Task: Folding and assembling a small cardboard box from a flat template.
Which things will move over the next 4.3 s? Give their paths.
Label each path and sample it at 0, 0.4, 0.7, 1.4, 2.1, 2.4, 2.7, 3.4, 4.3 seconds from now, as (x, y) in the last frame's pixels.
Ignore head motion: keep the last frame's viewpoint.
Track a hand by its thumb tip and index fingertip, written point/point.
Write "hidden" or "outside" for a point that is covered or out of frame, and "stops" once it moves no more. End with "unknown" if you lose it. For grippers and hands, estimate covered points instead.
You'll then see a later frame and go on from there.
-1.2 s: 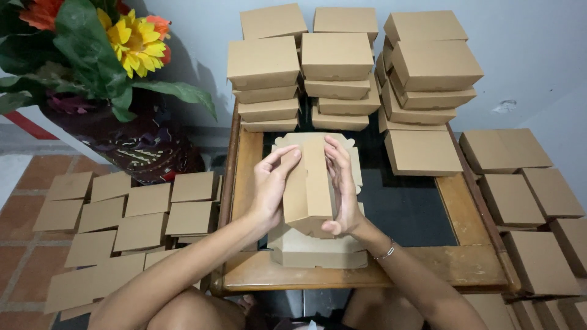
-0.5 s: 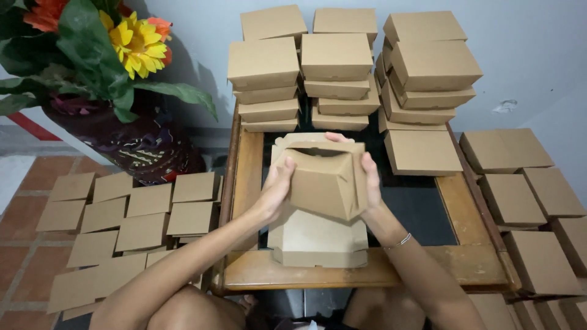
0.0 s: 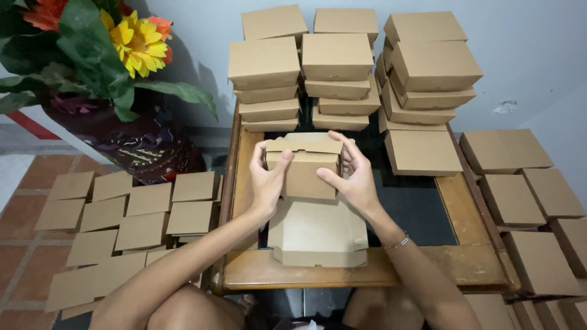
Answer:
small brown cardboard box: (305, 166) (306, 154) (310, 152) (302, 160) (307, 160) (299, 160) (306, 170) (325, 172) (304, 167)
left hand: (291, 147)/(280, 142) (285, 142)/(283, 134) (303, 161)/(281, 143) (308, 173)/(278, 147) (322, 191)/(301, 146) (312, 180)/(293, 133) (316, 193)/(318, 162) (315, 189)/(294, 140) (305, 159)/(290, 140)
right hand: (317, 173)/(331, 130) (317, 172)/(328, 136) (342, 146)/(336, 121) (314, 166)/(314, 153) (304, 181)/(303, 169) (312, 171)/(311, 161) (315, 169)/(314, 158) (334, 188)/(322, 126) (309, 201)/(304, 152)

